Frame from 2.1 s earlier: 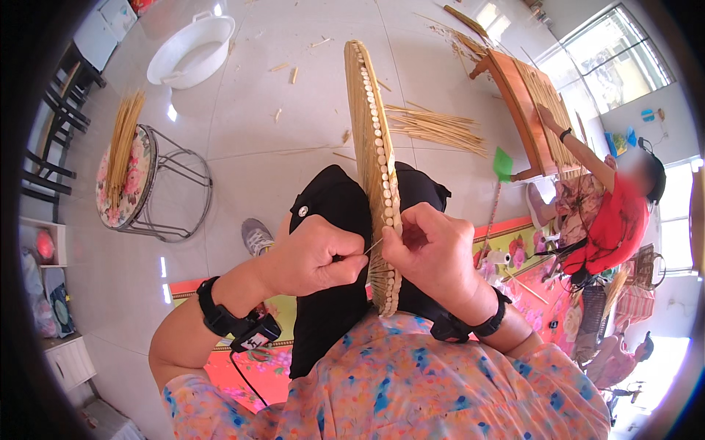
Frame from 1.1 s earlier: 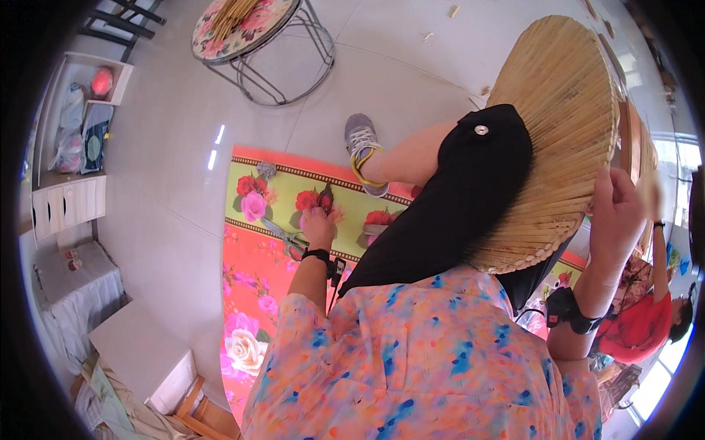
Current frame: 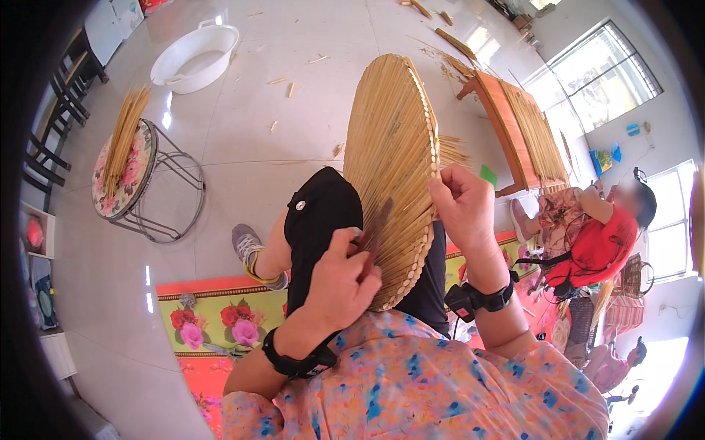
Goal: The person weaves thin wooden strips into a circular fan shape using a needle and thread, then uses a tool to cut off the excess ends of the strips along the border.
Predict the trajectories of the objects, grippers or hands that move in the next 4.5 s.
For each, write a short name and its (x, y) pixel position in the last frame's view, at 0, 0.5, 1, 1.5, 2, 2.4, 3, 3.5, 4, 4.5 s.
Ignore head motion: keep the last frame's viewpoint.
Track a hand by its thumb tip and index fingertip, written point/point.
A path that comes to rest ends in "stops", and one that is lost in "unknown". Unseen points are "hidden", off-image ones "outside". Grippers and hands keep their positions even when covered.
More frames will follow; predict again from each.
round woven straw mat: (392, 176) (393, 169) (393, 168) (374, 161) (374, 161) (374, 161) (374, 161) (374, 161) (379, 144) (376, 145)
dark red-handled pliers: (372, 233) (403, 225) (401, 226) (319, 253) (312, 264) (298, 265) (237, 320) (351, 306) hidden hidden
needle with white thread: hidden (407, 209) (406, 204) (311, 237) (312, 236) (340, 238) (302, 317) (375, 227) (338, 206) (351, 201)
left hand: (375, 270)/(369, 265) (400, 260)/(393, 248) (400, 261)/(392, 251) (332, 278)/(322, 275) (317, 286)/(308, 284) (305, 288)/(294, 284) (247, 311)/(240, 313) (304, 212)/(309, 183) (336, 198)/(337, 189) (347, 190)/(347, 180)
right hand: (430, 182)/(435, 190) (431, 183)/(437, 192) (430, 188)/(437, 194) (435, 181)/(445, 176) (359, 244)/(359, 232) (355, 255)/(354, 243) (348, 299)/(350, 287) (381, 263)/(390, 243) (362, 249)/(393, 206) (364, 246)/(390, 206)

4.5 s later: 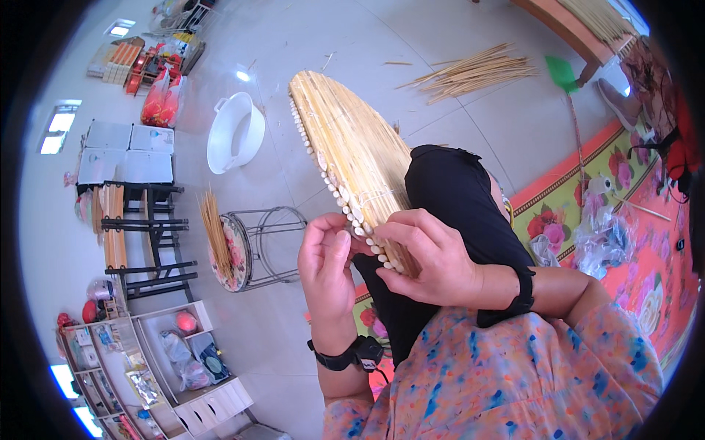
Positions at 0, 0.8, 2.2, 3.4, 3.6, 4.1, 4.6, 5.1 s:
round woven straw mat: (355, 165) (351, 169) (349, 169) (345, 169) (345, 171) (369, 192) (383, 179) (385, 175)
needle with white thread: (355, 235) (263, 303) (299, 264) (319, 261) (318, 253) (341, 252) (337, 277) (305, 323)
left hand: (342, 231)/(343, 217) (243, 295)/(245, 295) (307, 265)/(299, 256) (287, 258)/(305, 280) (285, 258)/(305, 277) (318, 244)/(341, 249) (328, 269)/(323, 242) (295, 322)/(297, 300)
right hand: (386, 268)/(378, 232) (387, 267)/(375, 233) (379, 278)/(364, 226) (374, 282)/(353, 216) (376, 281)/(348, 218) (399, 266)/(370, 201) (435, 224)/(413, 158) (446, 209)/(429, 153)

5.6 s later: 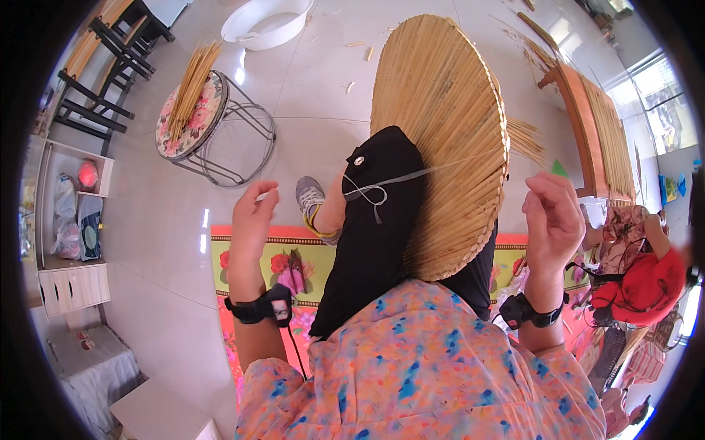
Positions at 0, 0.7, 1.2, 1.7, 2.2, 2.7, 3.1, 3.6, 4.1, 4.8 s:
round woven straw mat: (443, 148) (443, 148) (443, 148) (443, 148) (442, 136) (442, 134) (442, 135) (441, 133) (438, 132) (403, 114)
needle with white thread: (347, 189) (347, 184) (426, 238) (401, 229) (406, 171) (466, 166) (470, 165) (470, 165) (466, 166) (397, 169)
left hand: (280, 194)/(285, 187) (340, 202)/(336, 197) (417, 242)/(415, 237) (414, 235)/(408, 227) (404, 176)/(407, 171) (443, 179)/(455, 164) (445, 177)/(459, 162) (445, 178)/(459, 163) (436, 181)/(450, 165) (379, 176)/(392, 164)
right hand: (530, 196)/(529, 185) (505, 203)/(510, 181) (428, 241)/(435, 228) (444, 236)/(451, 229) (481, 198)/(503, 162) (477, 200)/(503, 162) (477, 203)/(501, 165) (476, 204)/(501, 164) (469, 202)/(496, 162) (423, 207)/(454, 156)

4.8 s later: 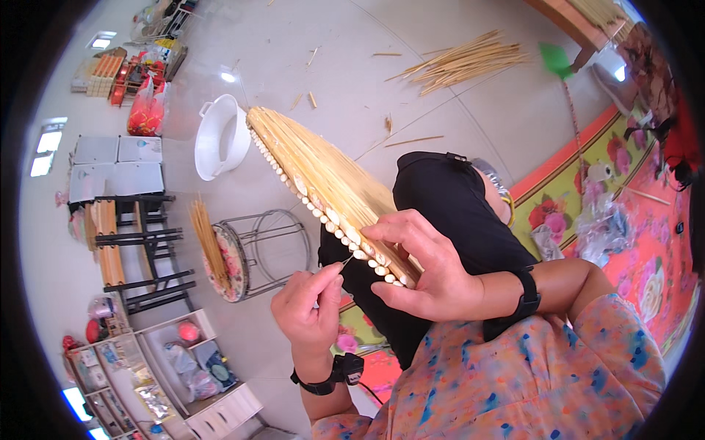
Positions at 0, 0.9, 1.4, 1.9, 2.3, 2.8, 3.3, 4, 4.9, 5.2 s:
needle with white thread: (347, 261) (326, 280) (329, 280) (349, 272) (348, 273) (348, 269) (341, 273) hidden (350, 267) (352, 251)
left hand: (338, 276)/(336, 266) (324, 285)/(322, 270) (326, 289)/(326, 271) (341, 287)/(353, 253) (345, 284)/(349, 254) (346, 274)/(346, 253) (338, 272)/(335, 265) (348, 266)/(341, 257) (348, 263)/(344, 261) (352, 254)/(335, 253)
right hand: (381, 285)/(368, 231) (384, 301)/(361, 229) (383, 300)/(365, 234) (394, 292)/(369, 234) (389, 293)/(366, 232) (389, 295)/(367, 230) (392, 288)/(363, 224) stops

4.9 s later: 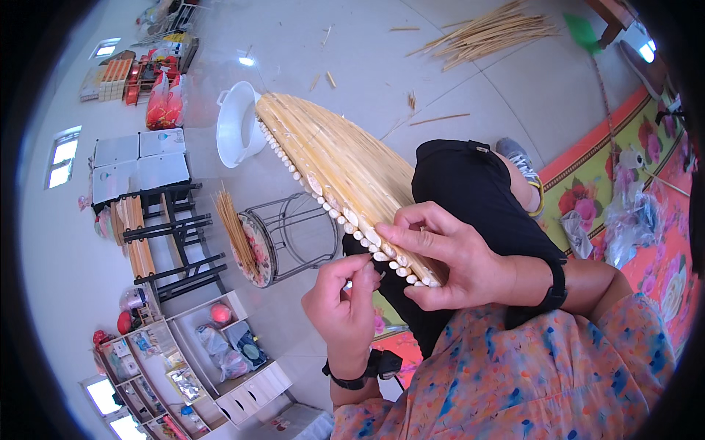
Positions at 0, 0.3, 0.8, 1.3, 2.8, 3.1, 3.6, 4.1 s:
round woven straw mat: (347, 185) (344, 186) (328, 232) (374, 171) (380, 204) (373, 204) (403, 210) (381, 208)
dark red-handled pliers: hidden hidden hidden hidden (395, 313) (395, 313) (395, 313) (423, 287)
needle with white thread: (369, 264) (370, 252) (342, 299) (359, 175) hidden hidden hidden hidden
left hand: (365, 264)/(361, 262) (367, 257)/(350, 257) (311, 245)/(316, 223) (335, 196)/(314, 199) (431, 241)/(421, 238) (419, 245)/(413, 247) (348, 264)/(351, 264) (434, 282)/(429, 285)
right hand: (408, 295)/(380, 232) (410, 293)/(379, 233) (409, 288)/(358, 259) (408, 180)/(386, 150) (437, 238)/(444, 218) (423, 231)/(441, 223) (437, 212)/(462, 214) (435, 228)/(457, 224)

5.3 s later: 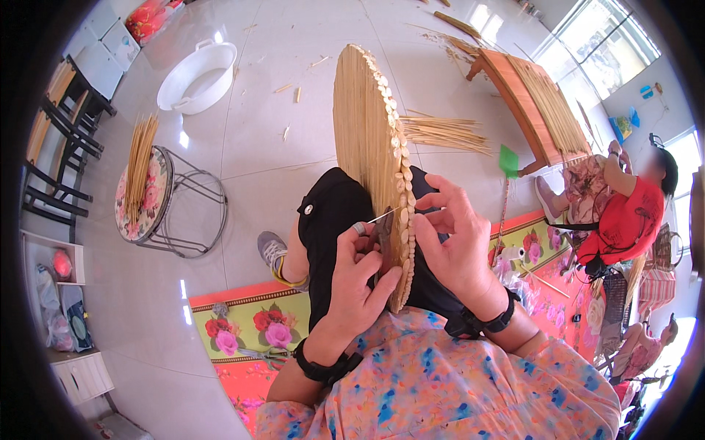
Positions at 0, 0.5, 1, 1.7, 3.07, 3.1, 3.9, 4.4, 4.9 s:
dark red-handled pliers: (384, 236) (385, 241) (384, 242) (327, 254) hidden hidden hidden hidden hidden
needle with white thread: (381, 217) (381, 218) (379, 217) (319, 225) (348, 262) (350, 262) (323, 223) (171, 190) (343, 227)
left hand: (396, 271)/(386, 270) (399, 273)/(387, 270) (401, 266)/(389, 262) (334, 287)/(313, 296) (359, 282)/(348, 249) (364, 281)/(354, 250) (286, 213)/(285, 192) (193, 189)/(201, 187) (327, 218)/(332, 216)
right hand: (415, 220)/(430, 178) (412, 218)/(426, 178) (395, 196)/(410, 167) (381, 220)/(387, 191) (373, 273)/(369, 264) (375, 273)/(372, 263) (415, 234)/(412, 226) (410, 227)/(406, 218) (394, 233)/(393, 224)

